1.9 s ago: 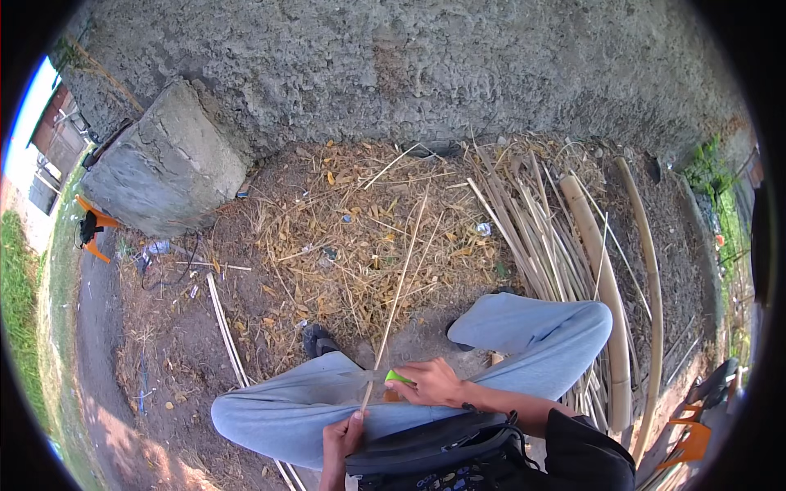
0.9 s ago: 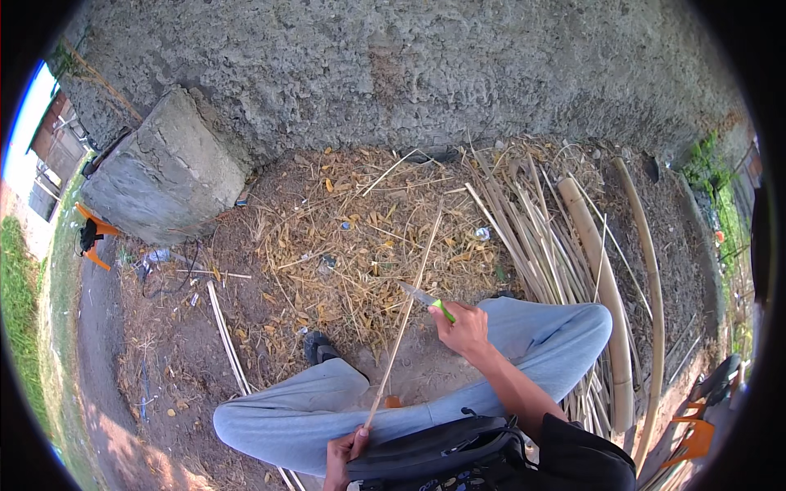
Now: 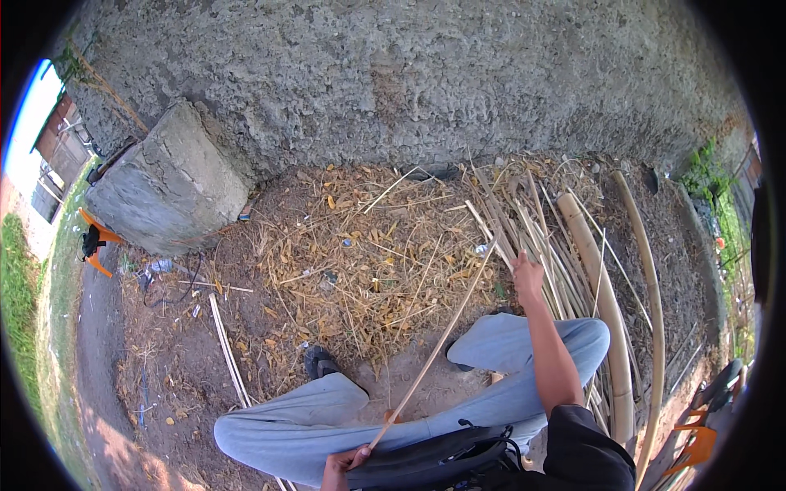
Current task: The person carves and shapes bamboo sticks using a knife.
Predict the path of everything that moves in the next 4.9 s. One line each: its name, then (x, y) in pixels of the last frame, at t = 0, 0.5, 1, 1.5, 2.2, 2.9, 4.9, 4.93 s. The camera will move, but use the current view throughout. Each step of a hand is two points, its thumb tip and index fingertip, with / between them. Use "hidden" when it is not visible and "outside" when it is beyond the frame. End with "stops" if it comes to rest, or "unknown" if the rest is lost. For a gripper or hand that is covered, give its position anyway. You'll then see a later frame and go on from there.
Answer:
green-handled knife: (521, 249) (384, 391) (381, 390) (393, 362) (420, 320) (477, 259) (464, 255) (464, 257)
long flat bamboo strip: (442, 340) (387, 322) (395, 317) (394, 328) (408, 334) (424, 346) (409, 347) (409, 346)
left hand: (363, 448)/(369, 450) (351, 432)/(367, 437) (357, 433)/(369, 437) (362, 436)/(369, 446) (363, 445)/(366, 466) (349, 453)/(368, 454) (362, 443)/(371, 455) (363, 443)/(371, 450)
right hand: (523, 251)/(511, 266) (392, 396)/(396, 387) (388, 400)/(390, 389) (396, 372)/(404, 363) (422, 330)/(431, 331) (480, 263)/(487, 274) (464, 260)/(475, 266) (466, 260)/(474, 269)

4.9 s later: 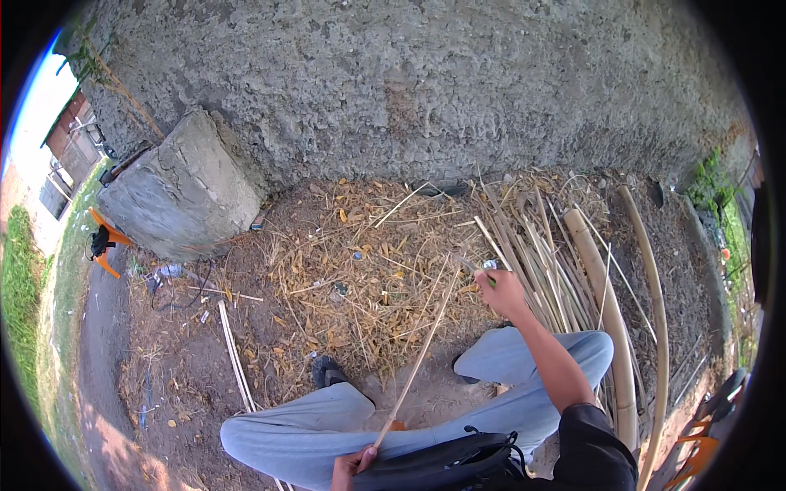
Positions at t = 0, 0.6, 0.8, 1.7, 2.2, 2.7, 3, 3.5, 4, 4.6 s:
green-handled knife: (476, 271) (488, 240) (483, 240) (503, 237) (488, 230) (488, 263) (487, 302) (467, 262) (460, 242) (456, 243)
long flat bamboo strip: (420, 356) (428, 348) (428, 347) (427, 344) (429, 339) (412, 328) (401, 325) (405, 327) (410, 335) (410, 341)
left hand: (370, 449)/(377, 457) (370, 448)/(380, 457) (364, 448)/(379, 462) (369, 447)/(367, 467) (372, 447)/(375, 463) (360, 444)/(366, 462) (359, 444)/(369, 459) (359, 445)/(372, 457) (353, 454)/(363, 462) (344, 461)/(348, 478)
right hand: (478, 273)/(486, 283) (470, 249)/(470, 253) (469, 252)/(472, 261) (485, 246)/(486, 252) (473, 239)/(473, 247) (482, 277)/(494, 269) (486, 298)/(496, 298) (470, 266)/(471, 268) (468, 246)/(470, 241) (462, 252)/(466, 243)

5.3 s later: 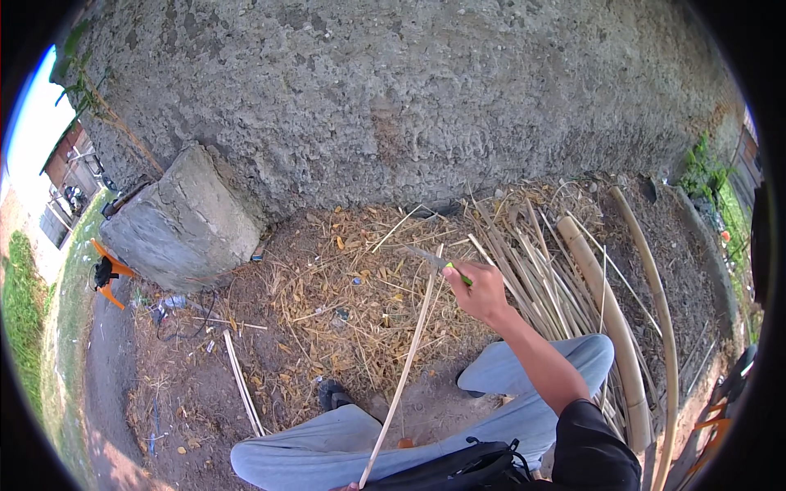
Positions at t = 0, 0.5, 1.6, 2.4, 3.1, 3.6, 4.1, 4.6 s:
green-handled knife: (443, 264) (453, 273) (471, 275) (448, 285) (449, 292) (453, 288) (480, 248) (460, 267)
long flat bamboo strip: (409, 362) (416, 366) (392, 373) (411, 370) (415, 374) (414, 372) (422, 375) (390, 365)
left hand: (350, 485)/outside (352, 488)/outside outside outside outside outside outside outside
right hand: (449, 272)/(453, 265) (457, 279)/(460, 270) (474, 278)/(476, 273) (453, 293)/(454, 283) (454, 297)/(457, 290) (458, 295)/(459, 288) (481, 260)/(484, 258) (463, 271)/(456, 277)

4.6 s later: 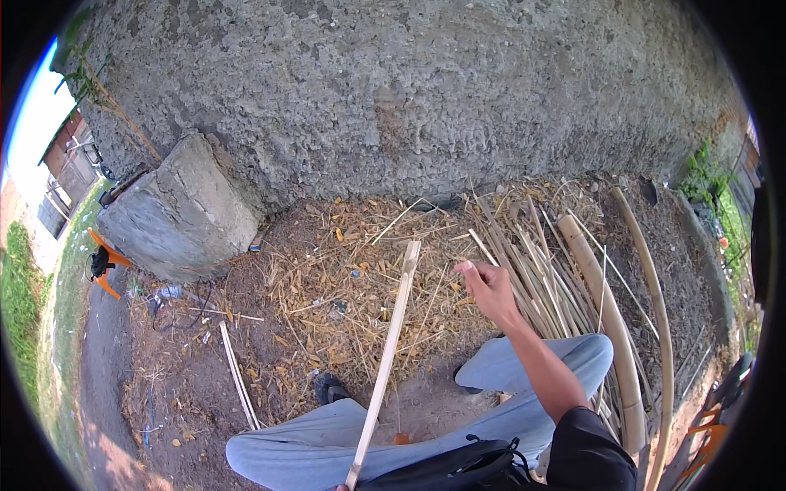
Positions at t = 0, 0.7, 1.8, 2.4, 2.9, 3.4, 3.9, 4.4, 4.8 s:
green-handled knife: (462, 261) (473, 241) (482, 241) (477, 256) (462, 257) (465, 254) (455, 258) (454, 247) (463, 239)
long flat bamboo strip: (387, 360) (407, 363) (418, 342) (408, 338) (414, 343) (419, 345) (423, 347) (415, 347) (415, 337)
left hand: (345, 488)/outside outside/(346, 488) (377, 440)/(374, 442) (372, 440)/(375, 430) (378, 441)/(378, 433) (382, 442)/(382, 431) (385, 441)/(387, 430) stops

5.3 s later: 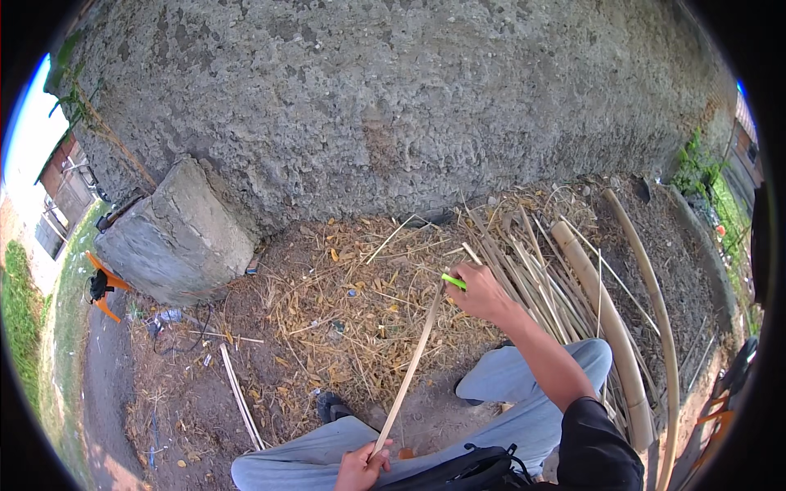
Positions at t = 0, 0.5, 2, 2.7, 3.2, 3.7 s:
green-handled knife: (443, 277) (454, 285) (455, 278) (464, 267) (477, 257) (475, 272)
long flat bamboo strip: (415, 362) (421, 372) (414, 365) (416, 366) (420, 365) (386, 359)
left hand: (386, 451)/(388, 441) (383, 458)/(382, 470) (382, 459)/(380, 454) (384, 457)/(384, 467) (380, 458)/(388, 464) (369, 458)/(376, 457)
right hand: (450, 283)/(453, 276) (461, 297)/(465, 290) (449, 291)/(453, 283) (457, 282)/(456, 282) (474, 271)/(471, 277) (463, 290)/(468, 288)

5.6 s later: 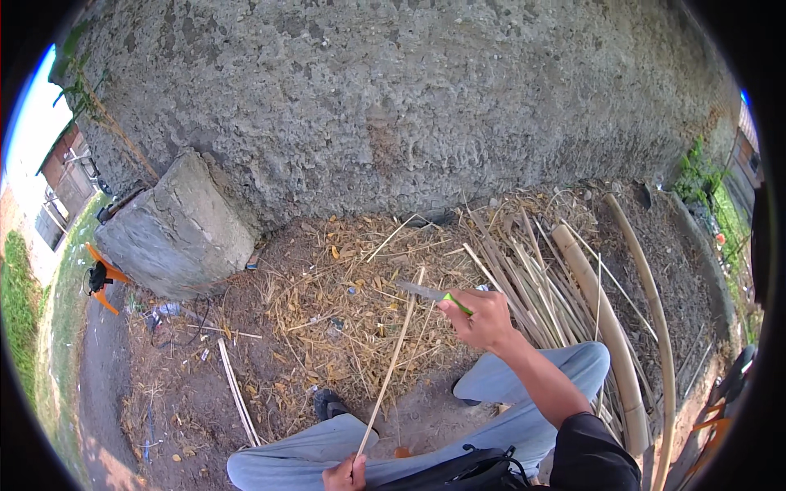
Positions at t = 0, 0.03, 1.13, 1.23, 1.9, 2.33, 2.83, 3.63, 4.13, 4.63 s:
green-handled knife: (440, 296) (439, 295) (427, 301) (427, 300) (428, 303) (429, 299) (457, 280) (423, 293) (429, 302) (426, 304)
long flat bamboo strip: (393, 362) (393, 362) (384, 362) (384, 362) (386, 364) (387, 362) (355, 360) (391, 370) stops
left hand: (360, 458)/(360, 465) (360, 458)/(360, 466) (353, 460)/(351, 464) (352, 461)/(351, 466) (352, 464)/(350, 466) (345, 465)/(358, 475) (342, 459)/(355, 470) (354, 461)/(358, 485) (354, 461)/(362, 481) (355, 463)/(366, 468)
right hand: (443, 305)/(446, 297) (443, 305)/(446, 297) (433, 305)/(436, 298) (431, 309)/(434, 300) (433, 310)/(433, 301) (439, 299)/(444, 289) (465, 282)/(451, 294) (434, 294)/(439, 286) (435, 311)/(438, 304) (431, 312)/(434, 303)

